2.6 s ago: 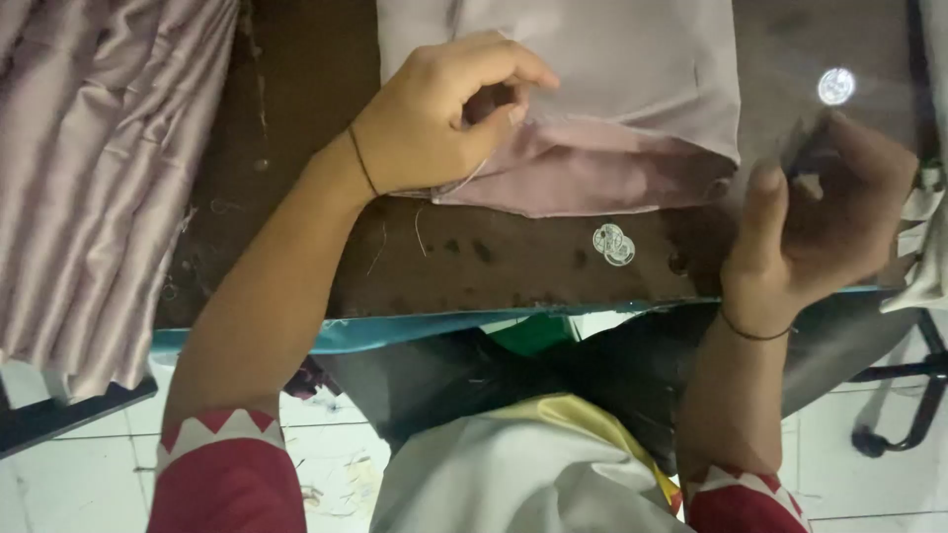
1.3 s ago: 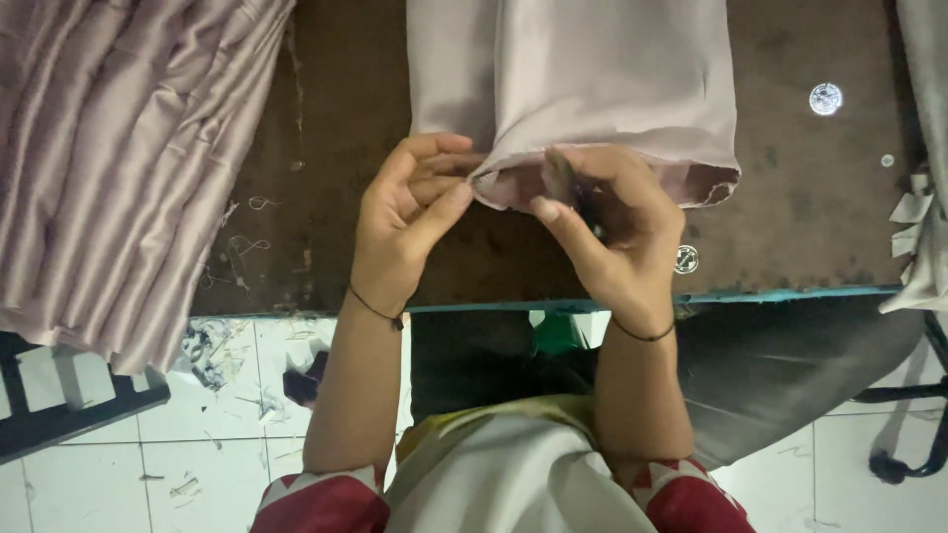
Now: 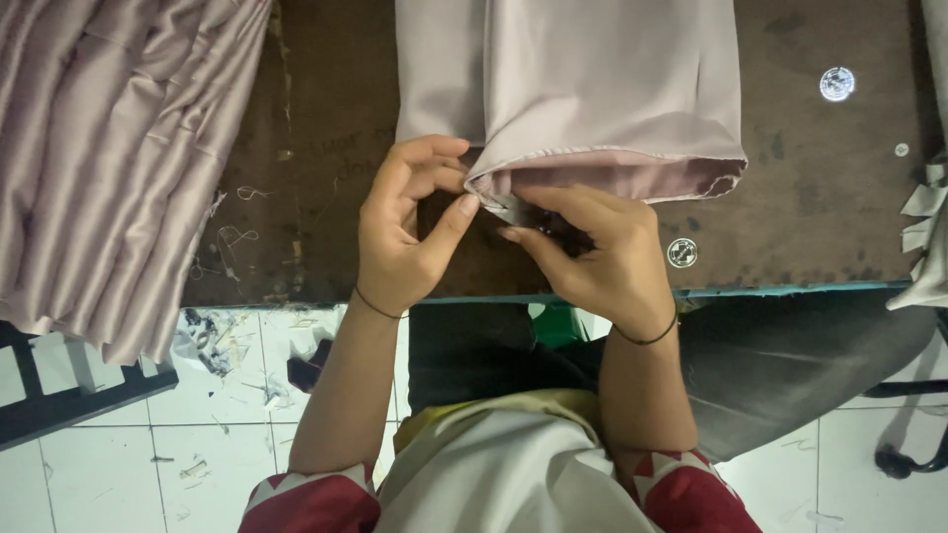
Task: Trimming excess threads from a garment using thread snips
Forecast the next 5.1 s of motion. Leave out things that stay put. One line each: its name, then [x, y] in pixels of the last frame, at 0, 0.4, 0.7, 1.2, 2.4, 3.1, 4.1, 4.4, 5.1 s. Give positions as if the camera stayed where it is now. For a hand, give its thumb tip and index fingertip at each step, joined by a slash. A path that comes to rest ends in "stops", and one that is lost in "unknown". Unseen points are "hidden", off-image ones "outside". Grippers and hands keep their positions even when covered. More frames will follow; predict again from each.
black thread snips: [536, 221] [542, 224] [545, 226] [548, 228] [545, 232] [547, 235] [758, 210] [837, 204] [751, 174]
left hand: [476, 197]/[461, 146] [481, 201]/[464, 159] [484, 204]/[467, 161] [485, 208]/[465, 166] [474, 208]/[458, 164] [471, 212]/[458, 169] [444, 186]/[442, 165] [455, 192]/[453, 170] [597, 199]/[612, 145]
right hand: [513, 228]/[520, 197] [515, 232]/[525, 205] [520, 233]/[525, 209] [520, 236]/[528, 208] [520, 241]/[524, 214] [520, 244]/[524, 216] [687, 212]/[719, 168] [824, 194]/[827, 163] [716, 166]/[731, 138]

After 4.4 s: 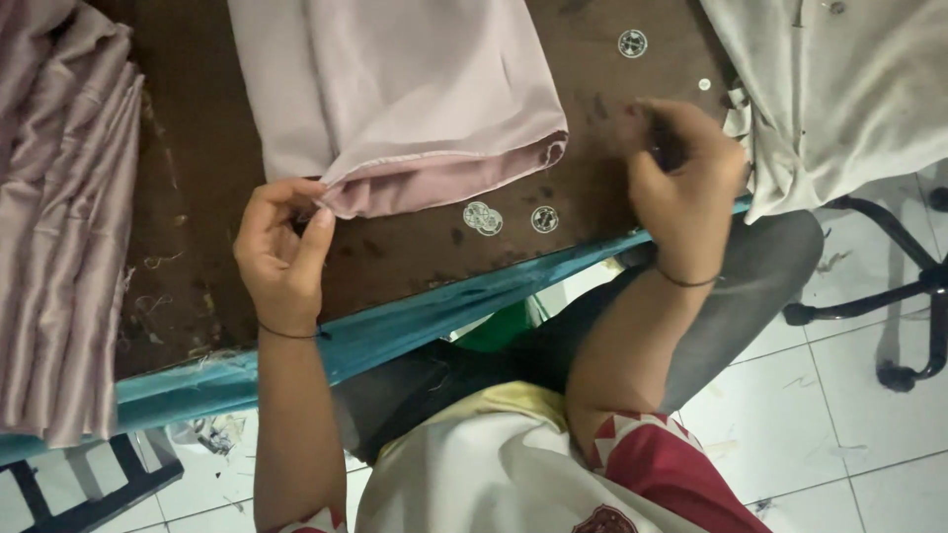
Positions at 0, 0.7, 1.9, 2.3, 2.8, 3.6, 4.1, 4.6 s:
pale pink satin trousers: [403, 89] [386, 80] outside outside outside outside outside outside
black thread snips: [656, 138] [576, 131] [472, 77] [473, 57] [475, 51] [476, 49] [472, 53] [456, 48]
left hand: [325, 209]/[318, 191] [454, 185]/[436, 134] [385, 46]/[377, 40] [374, 31]/[365, 23] [381, 46]/[372, 41] [385, 60]/[386, 59] [375, 49]/[377, 49] [375, 51]/[376, 51]
right hand: [643, 132]/[636, 105] [546, 132]/[551, 104] [454, 104]/[450, 46] [454, 74]/[450, 30] [463, 64]/[464, 25] [462, 59]/[461, 22] [460, 66]/[461, 32] [462, 57]/[458, 36]

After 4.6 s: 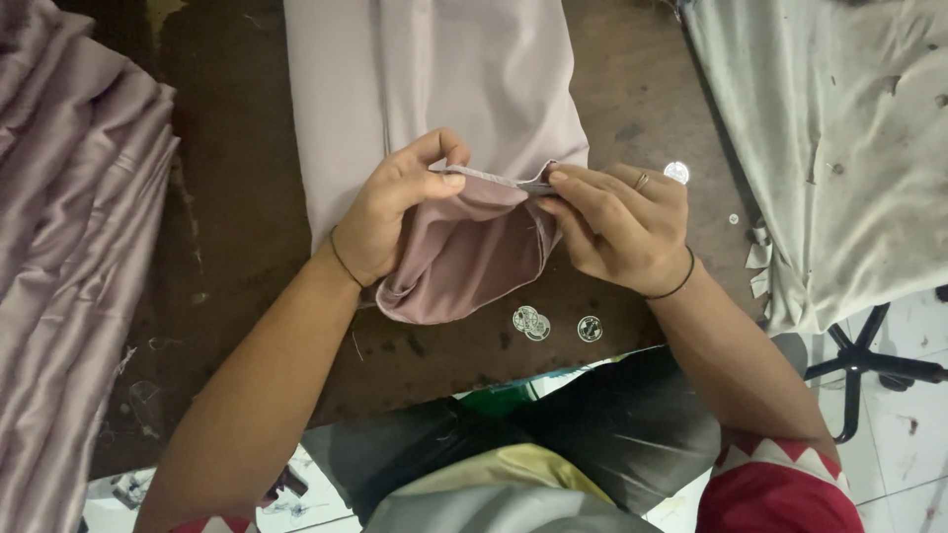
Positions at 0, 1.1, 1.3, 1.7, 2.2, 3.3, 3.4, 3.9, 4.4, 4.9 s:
black thread snips: [545, 190] [566, 196] [565, 196] [561, 193] [550, 194] [539, 191] [537, 191] stops
left hand: [464, 180]/[458, 173] [458, 177]/[455, 166] [458, 178]/[454, 167] [459, 179]/[456, 167] [465, 181]/[459, 170] [496, 191]/[509, 157] stops

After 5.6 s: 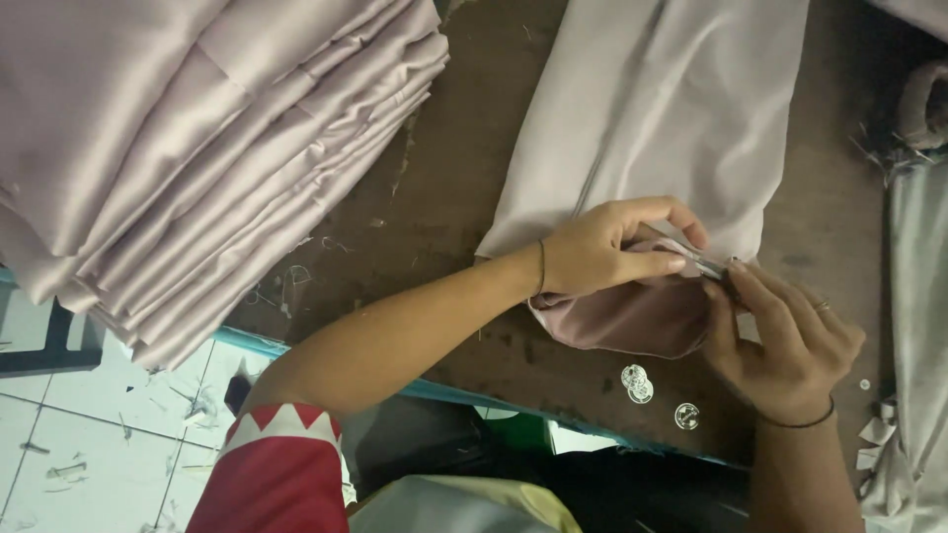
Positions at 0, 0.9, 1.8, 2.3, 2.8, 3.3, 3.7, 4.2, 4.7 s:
pale pink satin trousers: [652, 148] [656, 170] [658, 171] [662, 170] [635, 229] [637, 222] [640, 189] [723, 203] [700, 229]
black thread snips: [714, 271] [723, 278] [758, 287] [774, 345] [782, 345] [817, 371] [595, 223] outside outside
left hand: [684, 269]/[701, 254] [683, 266]/[711, 247] [689, 256]/[715, 232] [674, 255]/[697, 248] [682, 228]/[694, 223] [544, 222]/[536, 227] [520, 197]/[518, 165] [517, 197]/[523, 170] [514, 200]/[522, 175]
right hand: [715, 281]/[729, 270] [727, 285]/[741, 274] [740, 274]/[770, 255] [712, 328]/[742, 315] [759, 351]/[745, 328] [800, 336]/[783, 362] [537, 231]/[597, 250] outside outside

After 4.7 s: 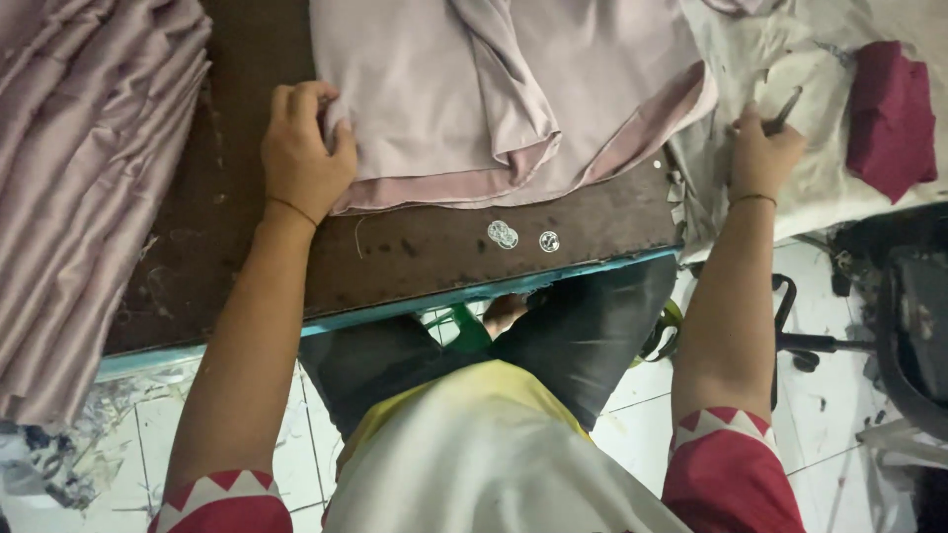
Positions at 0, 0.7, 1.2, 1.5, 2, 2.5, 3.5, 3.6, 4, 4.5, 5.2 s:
pale pink satin trousers: [501, 92] [511, 111] [511, 111] [511, 111] [505, 93] [508, 103] stops
black thread snips: [782, 113] [732, 117] [763, 102] [623, 92] [526, 148] [513, 170] [507, 179] [513, 180] [515, 164] [512, 168] [510, 175]
left hand: [339, 124]/[332, 98] [338, 120]/[334, 99] [433, 215]/[431, 202] [439, 186]/[448, 214] [458, 183]/[469, 200] [466, 187]/[479, 197] [464, 187]/[482, 198] [462, 183]/[484, 200] [457, 190]/[476, 203] [457, 190]/[461, 196] [454, 189]/[461, 197]
right hand: [748, 107]/[733, 124] [723, 110]/[727, 126] [756, 94]/[735, 94] [636, 74]/[598, 43] [498, 164]/[490, 136] [494, 188]/[492, 165] [490, 189]/[493, 176] [491, 188]/[494, 178] [499, 184]/[497, 161] [496, 186]/[494, 162] [495, 187]/[497, 172]

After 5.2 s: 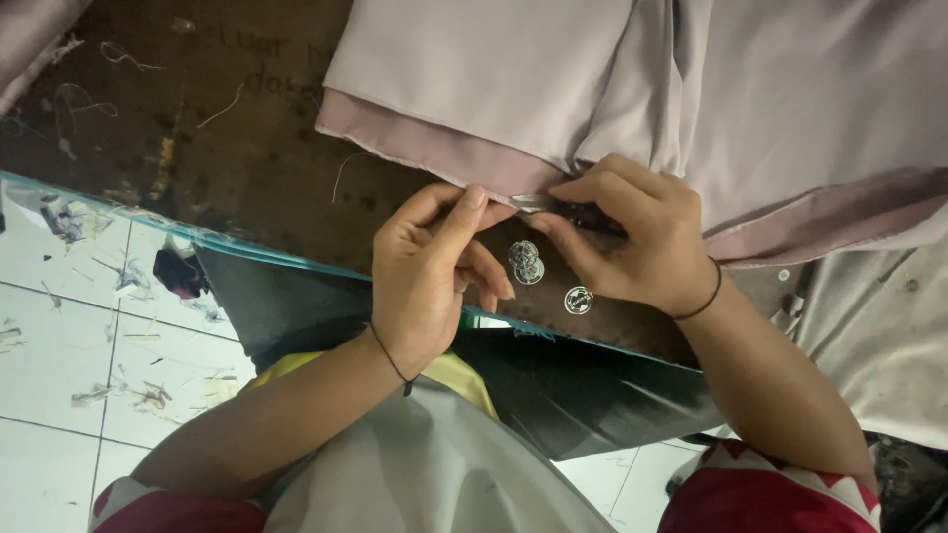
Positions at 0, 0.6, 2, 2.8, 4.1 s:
pale pink satin trousers: [633, 110] [639, 101] [643, 109] [639, 109] [646, 84]
black thread snips: [569, 210] [614, 193] [593, 213] [593, 213] [635, 195]
left hand: [481, 193]/[489, 202] [463, 182]/[473, 208] [464, 194]/[481, 207] [462, 191]/[485, 207] [470, 196]/[491, 220]
right hand: [540, 214]/[554, 195] [577, 210]/[594, 181] [554, 228]/[572, 200] [555, 231]/[575, 201] [599, 206]/[602, 180]

